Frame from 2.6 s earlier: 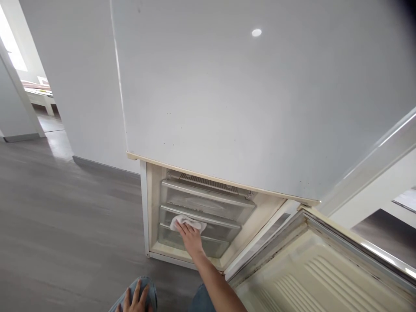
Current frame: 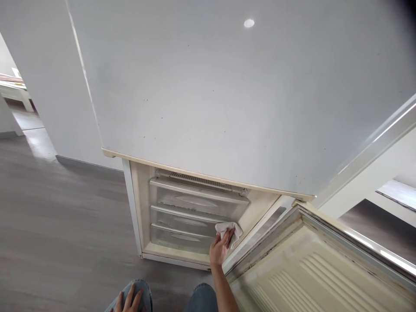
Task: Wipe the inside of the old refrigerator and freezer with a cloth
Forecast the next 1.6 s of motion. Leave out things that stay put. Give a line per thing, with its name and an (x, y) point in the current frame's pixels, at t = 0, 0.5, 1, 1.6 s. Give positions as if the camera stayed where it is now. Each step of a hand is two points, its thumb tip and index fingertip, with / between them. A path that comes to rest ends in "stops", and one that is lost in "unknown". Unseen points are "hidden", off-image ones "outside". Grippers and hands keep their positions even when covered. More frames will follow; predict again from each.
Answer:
white cleaning cloth: (229, 231) (228, 252) (226, 282) (231, 300)

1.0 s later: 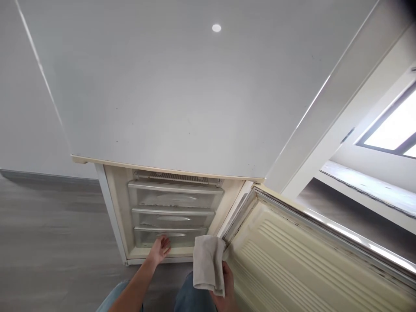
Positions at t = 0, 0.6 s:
white cleaning cloth: (209, 263) (213, 276)
right hand: (217, 257)/(212, 264) (227, 264)/(214, 262)

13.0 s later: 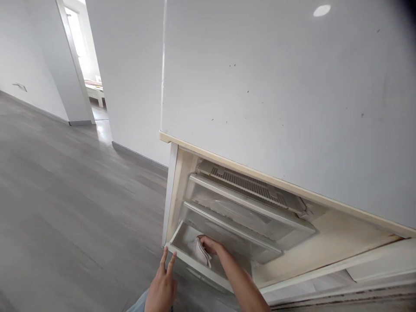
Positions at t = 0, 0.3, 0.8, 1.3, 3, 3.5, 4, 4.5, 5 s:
white cleaning cloth: hidden hidden hidden (179, 246) hidden (175, 245) (192, 254) (224, 272) (227, 278)
left hand: (168, 276)/(175, 254) (167, 280)/(175, 254) (168, 273)/(175, 252) (166, 276)/(175, 252) (159, 286)/(173, 253) (160, 284)/(173, 254) stops

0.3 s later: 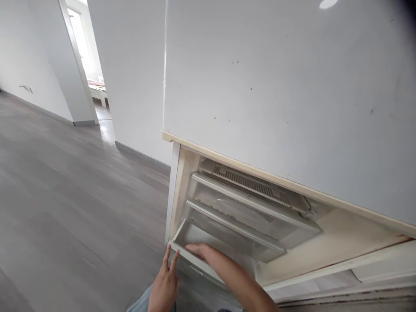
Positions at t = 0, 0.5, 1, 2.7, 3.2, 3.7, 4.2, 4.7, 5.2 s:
white cleaning cloth: hidden hidden (182, 246) hidden (178, 244) (195, 253) (228, 272) (231, 277) (275, 289)
left hand: (170, 278)/(178, 253) (171, 272)/(178, 251) (170, 274)/(178, 251) (163, 284)/(177, 252) (164, 282)/(176, 253) (162, 282)/(176, 251) (162, 282)/(177, 251) (163, 280)/(177, 251) (163, 277)/(176, 250)

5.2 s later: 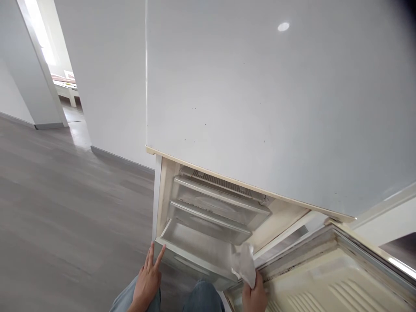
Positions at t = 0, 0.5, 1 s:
white cleaning cloth: (244, 263) (204, 257) (171, 241)
right hand: (248, 279)/(249, 270) (208, 269)/(208, 253) (167, 251)/(170, 237)

